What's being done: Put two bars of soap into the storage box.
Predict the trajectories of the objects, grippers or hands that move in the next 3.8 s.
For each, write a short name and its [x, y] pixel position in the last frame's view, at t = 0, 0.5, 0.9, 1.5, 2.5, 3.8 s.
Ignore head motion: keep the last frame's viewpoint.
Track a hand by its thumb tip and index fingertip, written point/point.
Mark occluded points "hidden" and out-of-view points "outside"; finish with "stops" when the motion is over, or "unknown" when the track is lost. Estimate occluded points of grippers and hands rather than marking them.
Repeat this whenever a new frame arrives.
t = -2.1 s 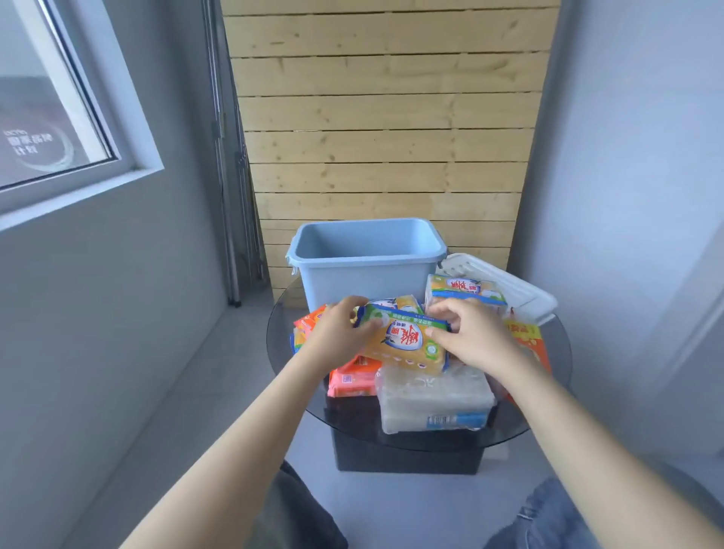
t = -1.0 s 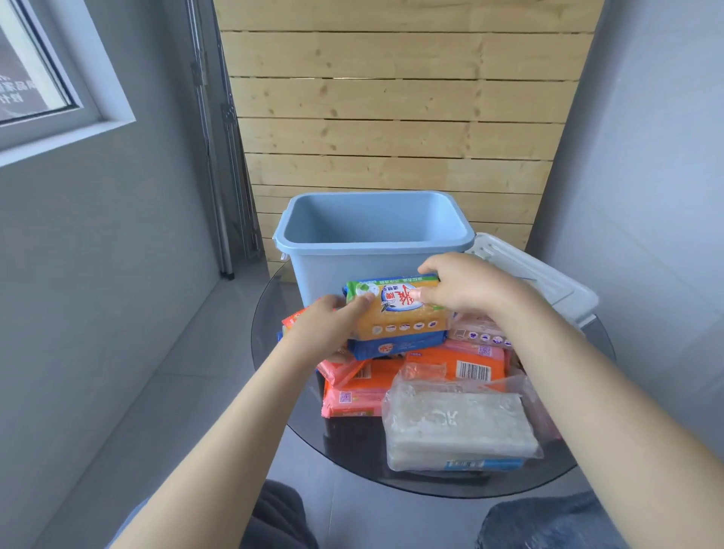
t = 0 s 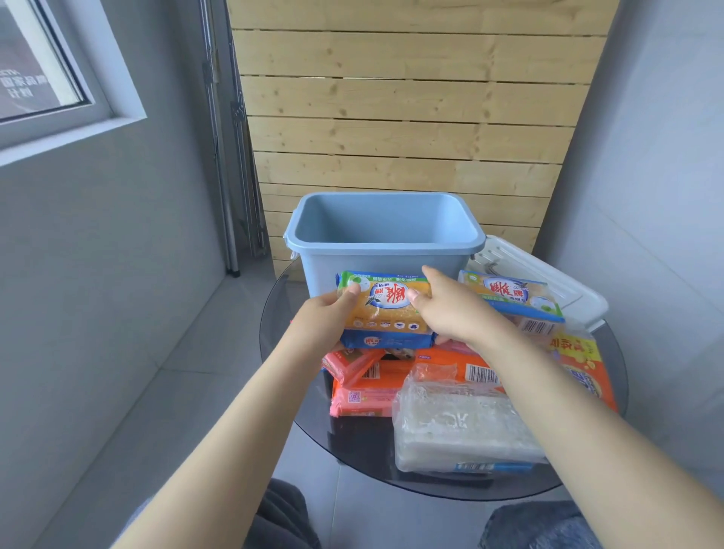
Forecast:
yellow soap bar with blue-green wrapper: [386, 302] [393, 196] [381, 212] [360, 250] [346, 249] [354, 232]
yellow soap bar with blue sides: [387, 338] [390, 218] [381, 211] hidden hidden hidden
left hand: [357, 277]/[365, 297] [361, 171]/[371, 190] [364, 205]/[363, 213] [344, 235]/[355, 244] [350, 224]/[343, 233] [486, 293]/[479, 280]
right hand: [406, 285]/[422, 261] [415, 184]/[437, 151] [395, 204]/[404, 208] [385, 242]/[375, 251] [373, 225]/[361, 255] [512, 302]/[511, 271]

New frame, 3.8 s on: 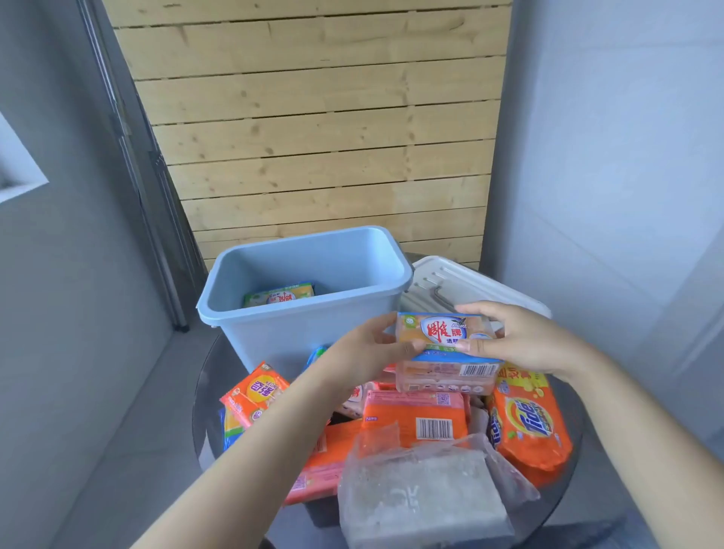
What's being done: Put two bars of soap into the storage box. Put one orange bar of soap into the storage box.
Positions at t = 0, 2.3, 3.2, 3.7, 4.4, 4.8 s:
thick soap pack in clear, yellow and blue wrapper: [447, 349] [347, 287] [358, 292] stops
orange Tide soap pack: [527, 421] [527, 421] [527, 421] [527, 421] [529, 416] [535, 352]
left hand: [423, 340]/[417, 322] [325, 286]/[334, 298] [338, 266]/[350, 258] [466, 353]/[467, 342] [517, 367]/[502, 347] [541, 348]/[512, 302]
right hand: [451, 345]/[449, 306] [352, 259]/[358, 268] [370, 268]/[357, 264] [496, 369]/[497, 342] [520, 343]/[540, 358] [559, 276]/[576, 302]

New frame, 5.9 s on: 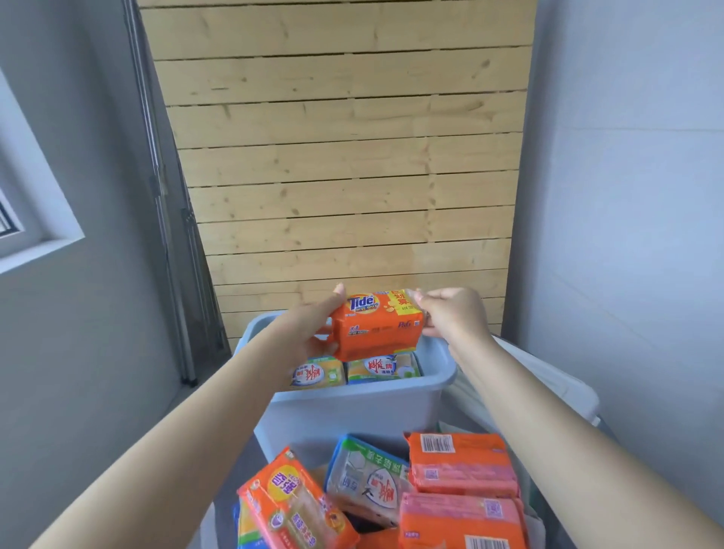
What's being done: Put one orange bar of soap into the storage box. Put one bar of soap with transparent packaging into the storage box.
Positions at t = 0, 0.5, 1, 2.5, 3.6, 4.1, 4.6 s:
orange Tide soap pack: [378, 323] [381, 347] [375, 348] [370, 340] stops
left hand: [351, 288]/[349, 315] [368, 346]/[359, 347] [369, 340]/[350, 341] outside outside outside outside
right hand: [408, 290]/[411, 302] [392, 327]/[405, 315] [397, 338]/[411, 340] outside outside outside outside

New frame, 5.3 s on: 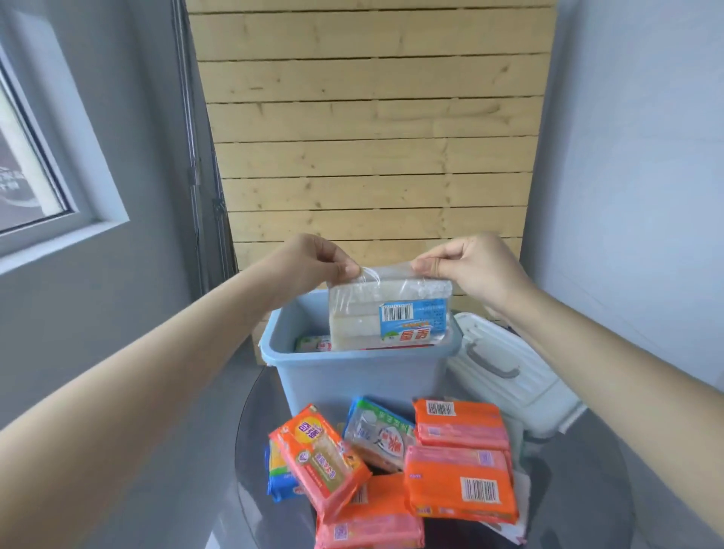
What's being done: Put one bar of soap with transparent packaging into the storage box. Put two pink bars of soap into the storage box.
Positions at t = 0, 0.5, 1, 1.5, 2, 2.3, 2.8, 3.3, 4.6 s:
white soap in transparent bag: [389, 311] [377, 316] [379, 335] stops
pink-orange soap bar with barcode: [459, 482] [459, 482] [459, 482] [459, 482] [459, 482] [459, 482] [459, 482] [452, 466] [455, 400]
left hand: [360, 273]/[357, 277] [357, 309]/[358, 311] [364, 348]/[367, 349] [367, 331]/[357, 355] [372, 310]/[360, 345] [369, 298]/[364, 347] [387, 312]/[384, 329] [429, 435]/[425, 425] [429, 384]/[423, 397]
right hand: [407, 264]/[408, 261] [393, 307]/[396, 306] [404, 343]/[401, 347] [385, 309]/[384, 318] [393, 297]/[388, 304] [394, 296]/[389, 304] [416, 338]/[403, 333] [463, 467]/[456, 430] [479, 384]/[477, 396]

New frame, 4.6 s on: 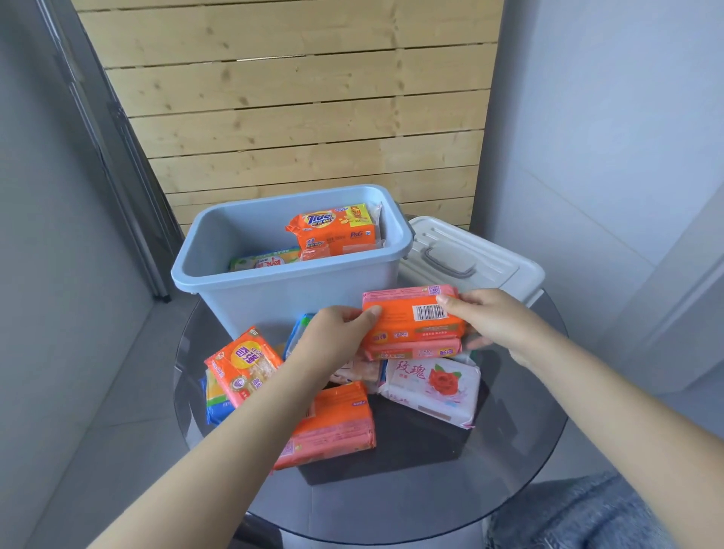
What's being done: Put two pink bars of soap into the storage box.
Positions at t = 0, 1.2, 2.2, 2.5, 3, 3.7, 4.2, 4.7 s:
white soap in transparent bag: [318, 247] [318, 247] [318, 247] [318, 247] [318, 247] [318, 247] [318, 247] [334, 248]
pink-orange soap bar with barcode: [412, 314] [271, 233] [279, 276] [280, 286] [277, 289] [274, 290] stops
pink-orange soap bar with barcode: [412, 348] [248, 257] hidden hidden hidden hidden hidden hidden
left hand: [379, 301]/[375, 315] [224, 210]/[219, 179] [253, 272]/[232, 268] [253, 279]/[230, 273] [260, 281]/[255, 277] [273, 279]/[252, 274] [287, 279]/[281, 272] [291, 274]/[298, 263]
right hand: [435, 294]/[433, 307] [277, 217]/[275, 219] [266, 260]/[289, 268] [259, 268]/[297, 276] [271, 269]/[284, 277] [278, 274]/[319, 267] [301, 279]/[310, 281] [312, 270]/[317, 274]

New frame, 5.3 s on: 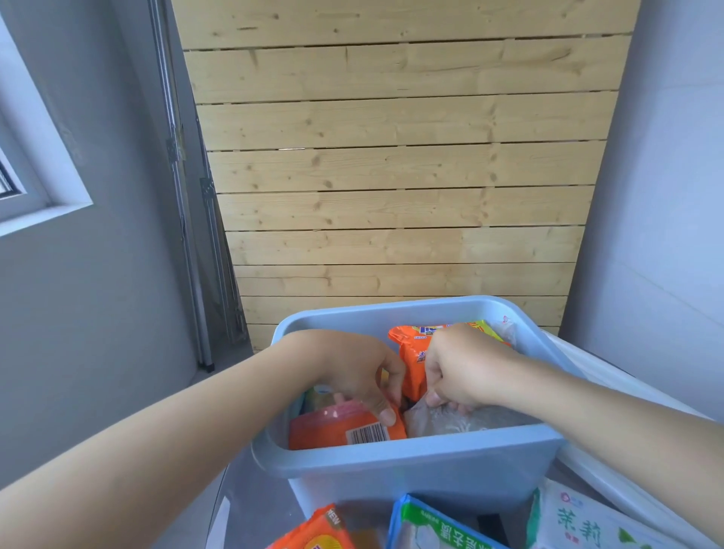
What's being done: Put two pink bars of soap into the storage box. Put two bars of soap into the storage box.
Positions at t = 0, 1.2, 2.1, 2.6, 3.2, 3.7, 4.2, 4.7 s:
orange soap bar with yellow logo: [315, 533] [315, 533] outside outside outside outside [360, 530] [350, 371]
soap bar in clear wrapper with blue-green trim: [441, 527] [441, 527] [442, 540] [459, 530] outside outside [382, 450] [357, 327]
left hand: [397, 418]/[397, 401] [435, 413]/[447, 418] outside/[293, 516] [324, 537]/outside [336, 540]/outside outside [296, 519]/[297, 513] [325, 328]/[291, 362]
right hand: [427, 393]/[438, 393] [476, 422]/[463, 402] outside/[449, 534] outside/[476, 530] outside outside [455, 490]/[457, 515] [385, 318]/[393, 334]

